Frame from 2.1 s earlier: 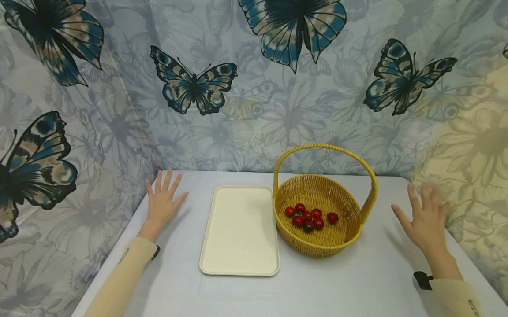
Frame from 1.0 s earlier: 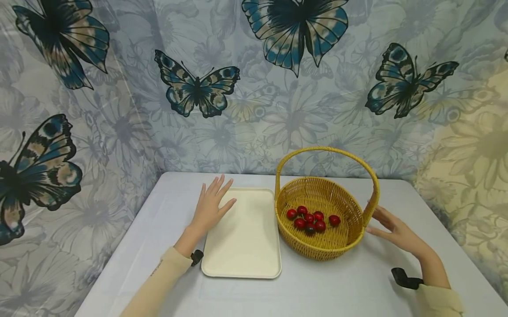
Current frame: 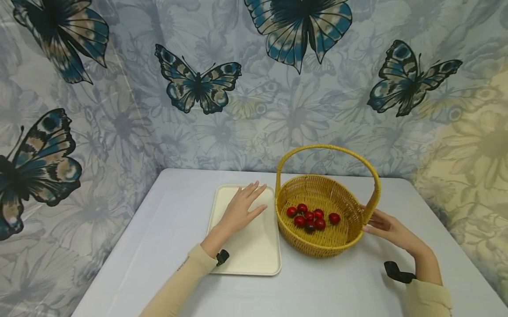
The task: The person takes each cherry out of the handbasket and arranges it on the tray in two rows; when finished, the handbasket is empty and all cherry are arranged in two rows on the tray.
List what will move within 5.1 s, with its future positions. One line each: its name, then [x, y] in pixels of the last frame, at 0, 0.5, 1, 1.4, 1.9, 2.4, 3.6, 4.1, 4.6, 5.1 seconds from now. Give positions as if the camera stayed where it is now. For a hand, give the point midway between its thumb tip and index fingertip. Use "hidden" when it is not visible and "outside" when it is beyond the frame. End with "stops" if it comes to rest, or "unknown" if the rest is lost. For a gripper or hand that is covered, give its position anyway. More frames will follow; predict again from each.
left hand: [273, 196] [283, 201] [297, 205] [301, 206] [305, 211] [303, 212] [307, 212] [310, 209] stops

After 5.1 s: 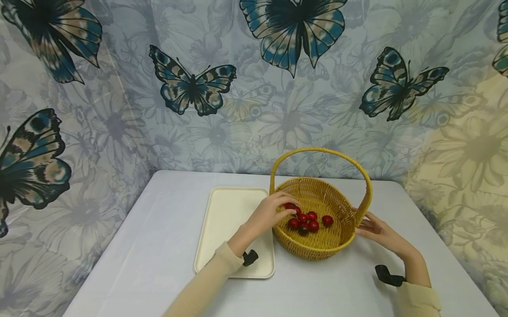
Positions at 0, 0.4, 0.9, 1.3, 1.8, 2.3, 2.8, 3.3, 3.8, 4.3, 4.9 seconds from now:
red cherry: [290, 207] [275, 202] [261, 202] [249, 204] [235, 203] [224, 204] [218, 208] stops
left hand: [305, 208] [287, 202] [272, 203] [259, 205] [245, 205] [232, 205] [227, 208] [224, 209] [224, 208] [225, 207] [236, 203]

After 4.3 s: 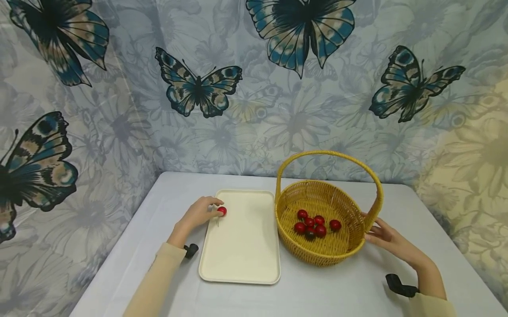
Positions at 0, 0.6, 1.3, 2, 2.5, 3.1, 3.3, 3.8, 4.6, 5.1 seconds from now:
left hand: [230, 209] [242, 206] [271, 214] [300, 220] [310, 219] [311, 214] [313, 214] [313, 215] [313, 213] [318, 208]

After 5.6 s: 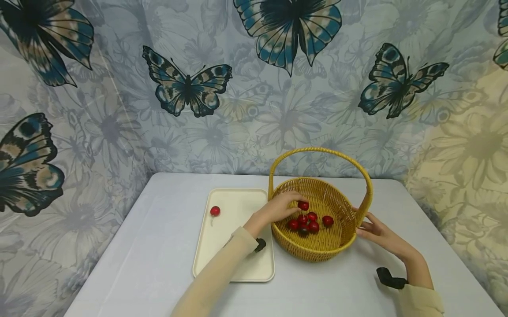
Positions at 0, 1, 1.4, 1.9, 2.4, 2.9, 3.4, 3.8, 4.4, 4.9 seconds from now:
red cherry: [303, 205] [294, 212] [283, 210] [268, 210] [250, 208] [238, 205] [229, 208] [226, 209] stops
left hand: [312, 206] [303, 212] [291, 211] [275, 210] [259, 208] [245, 206] [237, 209] [234, 209] [233, 210] [238, 209]

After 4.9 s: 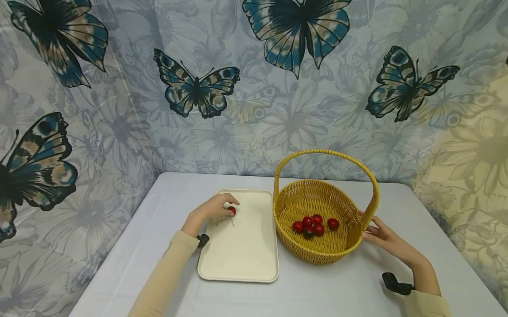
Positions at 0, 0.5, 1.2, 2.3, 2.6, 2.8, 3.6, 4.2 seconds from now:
left hand: [243, 210] [257, 211] [288, 222] [307, 227] [309, 225] [310, 224] [308, 228] [309, 228]

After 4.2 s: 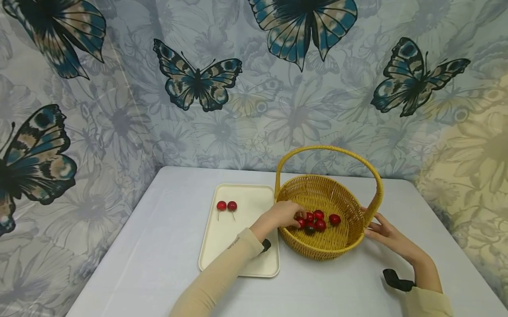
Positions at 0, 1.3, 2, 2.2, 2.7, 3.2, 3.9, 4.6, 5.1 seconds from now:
red cherry: [300, 223] [307, 214] [304, 215] [300, 214] [282, 206] [260, 201] [243, 204] stops
left hand: [311, 224] [318, 216] [314, 216] [310, 215] [290, 207] [268, 202] [251, 204] stops

